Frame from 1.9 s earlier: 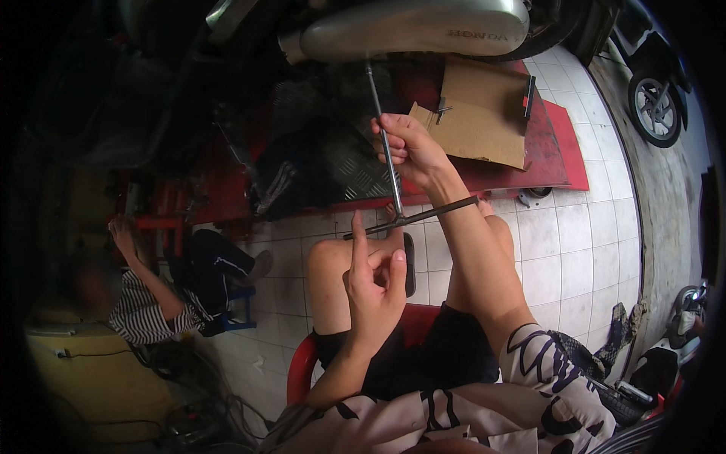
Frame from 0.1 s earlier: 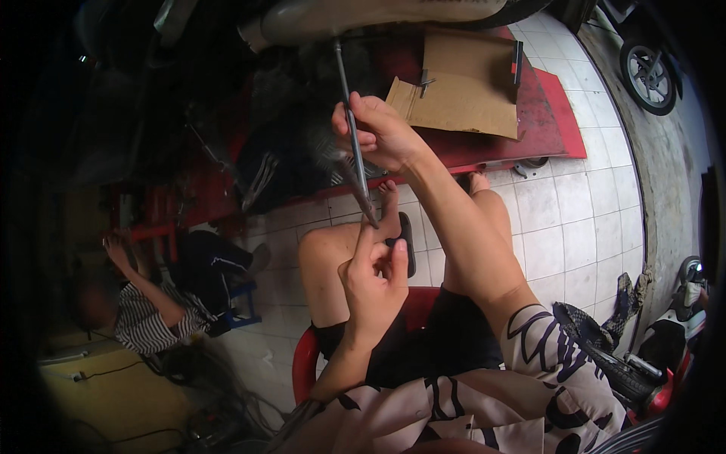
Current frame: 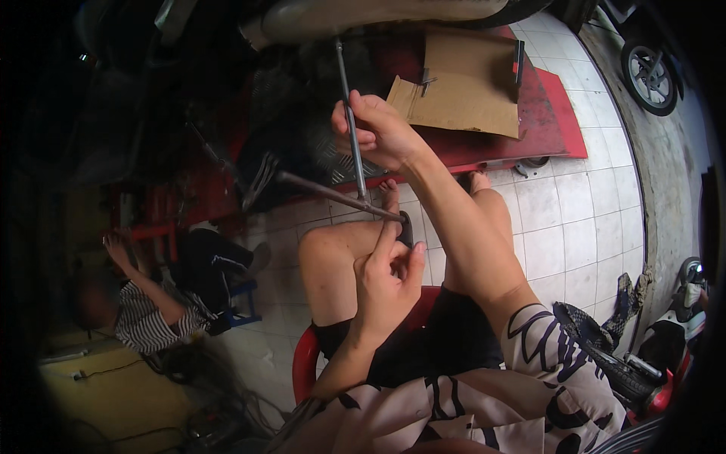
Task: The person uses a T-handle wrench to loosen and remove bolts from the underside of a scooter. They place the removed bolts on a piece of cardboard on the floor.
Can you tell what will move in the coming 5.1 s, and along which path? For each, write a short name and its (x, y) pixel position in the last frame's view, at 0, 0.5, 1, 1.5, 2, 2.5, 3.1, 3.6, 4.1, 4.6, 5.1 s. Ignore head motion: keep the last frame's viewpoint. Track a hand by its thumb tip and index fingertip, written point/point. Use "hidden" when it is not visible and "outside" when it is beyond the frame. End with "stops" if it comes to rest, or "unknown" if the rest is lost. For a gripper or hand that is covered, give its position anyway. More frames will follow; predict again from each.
metal T-handle wrench: (354, 138) (349, 136) (348, 133) (357, 133) (352, 134) (360, 132) (374, 132) (459, 131) (486, 123) (494, 123) (453, 127)
small steel bolt: hidden hidden hidden hidden hidden hidden hidden hidden (372, 49) (443, 103) hidden
left hand: (416, 247)/(388, 201) (439, 258)/(408, 198) (406, 241)/(374, 184) (398, 245)/(361, 193) (393, 251)/(350, 205) (386, 248)/(346, 202) (354, 230)/(344, 183) (332, 44)/(321, 39) (364, 52)/(360, 51) (437, 97)/(427, 92) (421, 99)/(424, 93)
right hand: (355, 89)/(345, 129) (353, 81)/(338, 120) (353, 82)/(338, 116) (357, 77)/(343, 108) (352, 78)/(341, 107) (360, 72)/(348, 102) (360, 77)/(364, 104) (441, 79)/(447, 105) (470, 73)/(475, 94) (480, 70)/(482, 90) (433, 77)/(439, 102)

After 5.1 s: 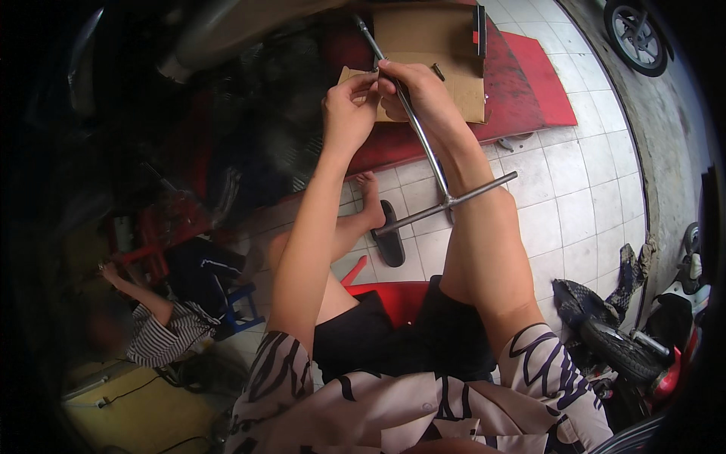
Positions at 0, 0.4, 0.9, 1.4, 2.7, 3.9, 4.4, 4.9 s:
metal T-handle wrench: (414, 119) (388, 116) (372, 118) (329, 120) (349, 120) (336, 125) (351, 120) (342, 126)
left hand: (378, 89)/(381, 81) (366, 175)/(369, 152) (413, 206)/(402, 190) (340, 206)/(370, 200) (426, 229)/(407, 181) (434, 236)/(402, 180) (377, 223)/(325, 180) (400, 233)/(355, 190)
right hand: (382, 63)/(393, 92) (355, 58)/(367, 88) (350, 46)/(353, 75) (337, 84)/(329, 113) (350, 80)/(342, 102) (339, 94)/(336, 117) (348, 84)/(343, 103) (340, 83)/(335, 101)

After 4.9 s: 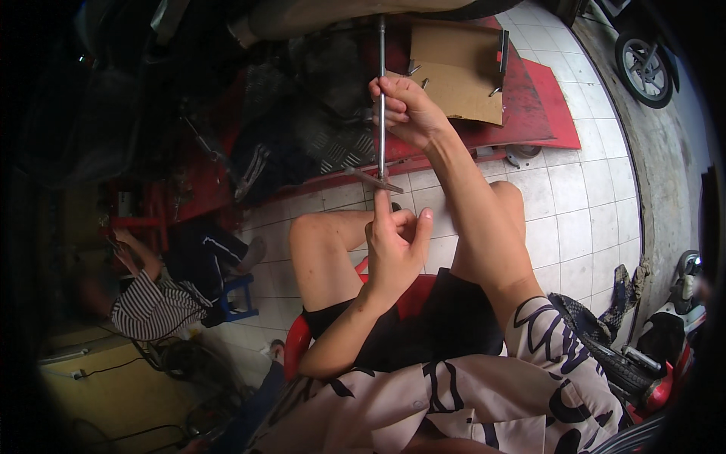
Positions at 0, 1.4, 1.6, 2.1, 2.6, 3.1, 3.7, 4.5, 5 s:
metal T-handle wrench: (382, 111) (393, 110) (401, 110) (396, 107) (400, 107) (390, 110) (393, 104) (421, 118) (463, 111)
left hand: (423, 209)/(386, 169) (440, 225)/(401, 176) (441, 236)/(408, 168) (447, 231)/(421, 171) (436, 234)/(426, 178) (443, 231)/(422, 178) (424, 206)/(419, 162) (343, 120)/(357, 117) (377, 27)/(373, 21)
right hand: (385, 76)/(378, 90) (391, 67)/(381, 81) (399, 63)/(390, 76) (394, 63)/(385, 76) (398, 61)/(387, 71) (390, 63)/(377, 71) (395, 61)/(382, 68) (414, 76)/(416, 93) (456, 66)/(459, 82)

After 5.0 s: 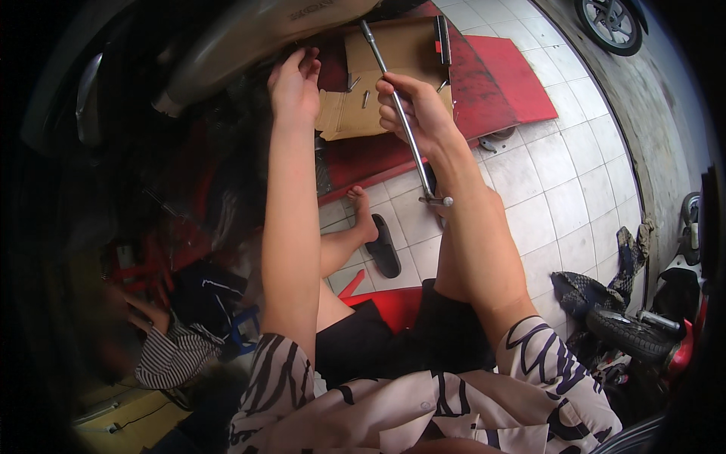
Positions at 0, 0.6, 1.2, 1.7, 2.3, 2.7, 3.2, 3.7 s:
metal T-handle wrench: (405, 123) (416, 106) (421, 98) (402, 98) (377, 91) (402, 91) (404, 91) (397, 92)
left hand: (300, 51)/(296, 45) (370, 108)/(367, 95) (481, 163)/(465, 175) (396, 131)/(447, 161) (392, 182)/(391, 179) (481, 163)/(451, 105) (493, 207)/(468, 144) (492, 210)/(446, 137)
right hand: (388, 74)/(393, 93) (401, 54)/(408, 76) (398, 41)/(403, 62) (403, 73)/(386, 87) (379, 66)/(370, 85) (404, 69)/(391, 86) (406, 60)/(391, 75) (394, 57)/(380, 70)

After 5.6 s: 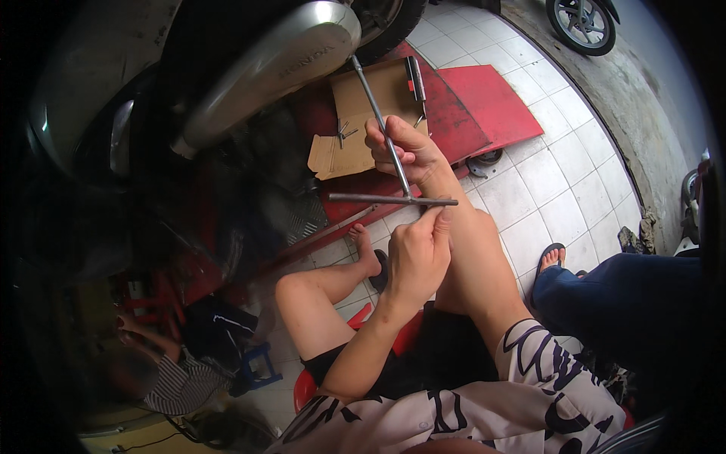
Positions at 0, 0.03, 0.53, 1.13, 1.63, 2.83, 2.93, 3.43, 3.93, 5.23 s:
metal T-handle wrench: (386, 136) (388, 136) (386, 136) (382, 127) (389, 135) (393, 141) (391, 142) (395, 142) (461, 123) (420, 91)
small steel bolt: hidden hidden hidden hidden hidden hidden hidden hidden (374, 122) (352, 125)
left hand: (452, 213)/(452, 202) (464, 216)/(464, 199) (457, 245)/(436, 196) (452, 237)/(407, 179) (482, 245)/(456, 194) (425, 232)/(376, 192) (434, 244)/(394, 209) (399, 214)/(367, 190) (369, 119)/(378, 119) (331, 146)/(328, 135)
right hand: (398, 113)/(383, 137) (395, 115)/(381, 139) (390, 112)/(380, 132) (388, 99)/(375, 128) (391, 95)/(371, 121) (392, 90)/(374, 116) (388, 92)/(371, 117) (389, 90)/(377, 114) (441, 82)/(449, 105) (394, 41)/(410, 78)

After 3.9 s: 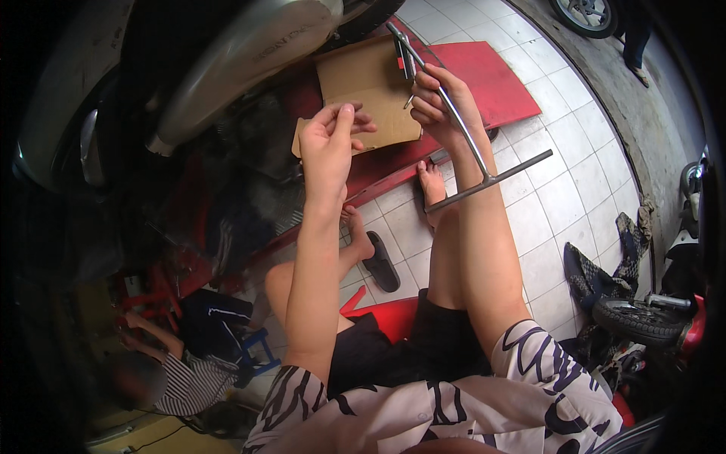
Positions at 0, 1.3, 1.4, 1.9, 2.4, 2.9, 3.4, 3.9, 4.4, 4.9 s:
metal T-handle wrench: (451, 108) (405, 75) (410, 76) (415, 76) (409, 39) (431, 31) (407, 36) (411, 35) (420, 42) (403, 43)
small steel bolt: (356, 109) (334, 112) stops
left hand: (351, 107)/(360, 105) (309, 139)/(306, 128) (296, 150)/(294, 139) (395, 204)/(386, 165) (486, 145)/(456, 144) (503, 130)/(493, 134) (491, 138)/(483, 137) (446, 85)/(475, 97) (436, 50)/(452, 63) (426, 41)/(438, 52)
right hand: (429, 64)/(438, 89) (374, 20)/(394, 61) (380, 19)/(400, 60) (379, 21)/(398, 58) outside/(393, 24) (397, 8)/(433, 18) (551, 110)/(497, 115) (536, 71)/(510, 76) (484, 183)/(512, 120) (447, 218)/(456, 130)

